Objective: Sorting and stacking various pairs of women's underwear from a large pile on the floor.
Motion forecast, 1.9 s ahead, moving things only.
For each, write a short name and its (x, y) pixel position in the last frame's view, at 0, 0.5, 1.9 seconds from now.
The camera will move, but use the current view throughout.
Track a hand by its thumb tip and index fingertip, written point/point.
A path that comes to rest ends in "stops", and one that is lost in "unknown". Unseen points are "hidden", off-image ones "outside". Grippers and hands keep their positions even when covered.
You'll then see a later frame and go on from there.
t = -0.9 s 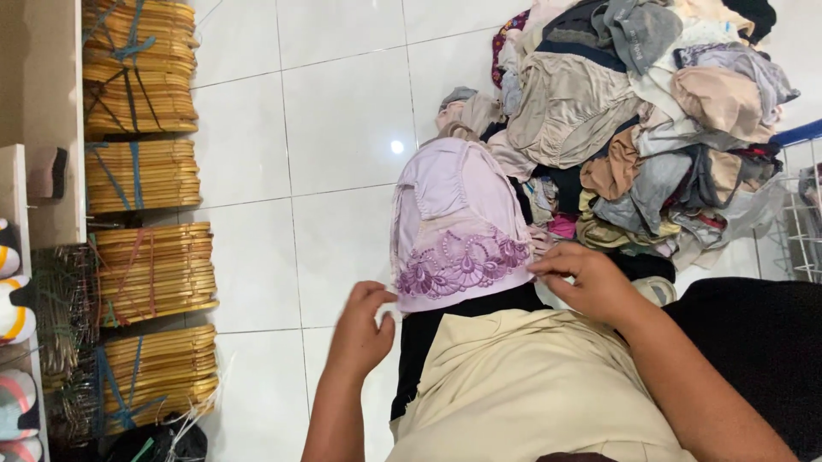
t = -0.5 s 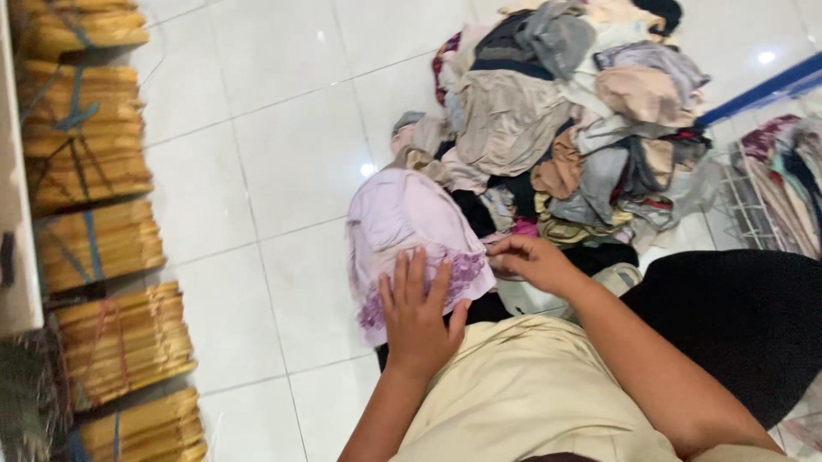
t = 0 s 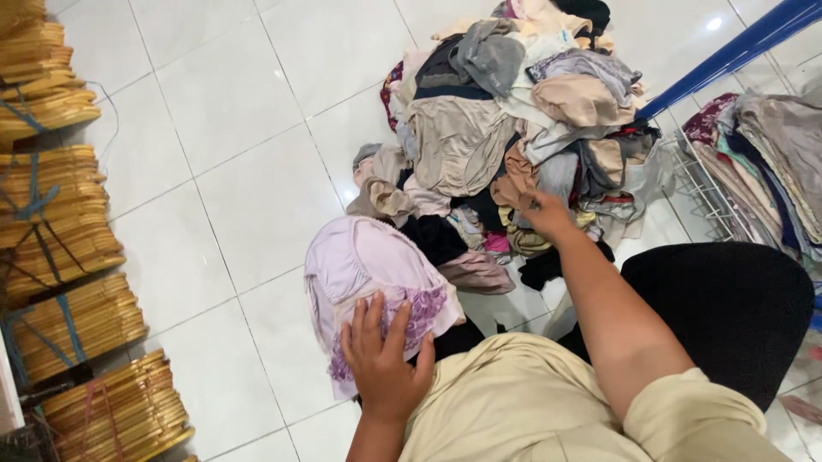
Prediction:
tan-brown underwear: (515, 177) (516, 163) (546, 206)
left hand: (427, 337)/(407, 305) (427, 335)/(407, 305) (466, 214)/(481, 212)
right hand: (522, 214)/(526, 193) (527, 170)/(526, 164) (592, 194)/(573, 184)

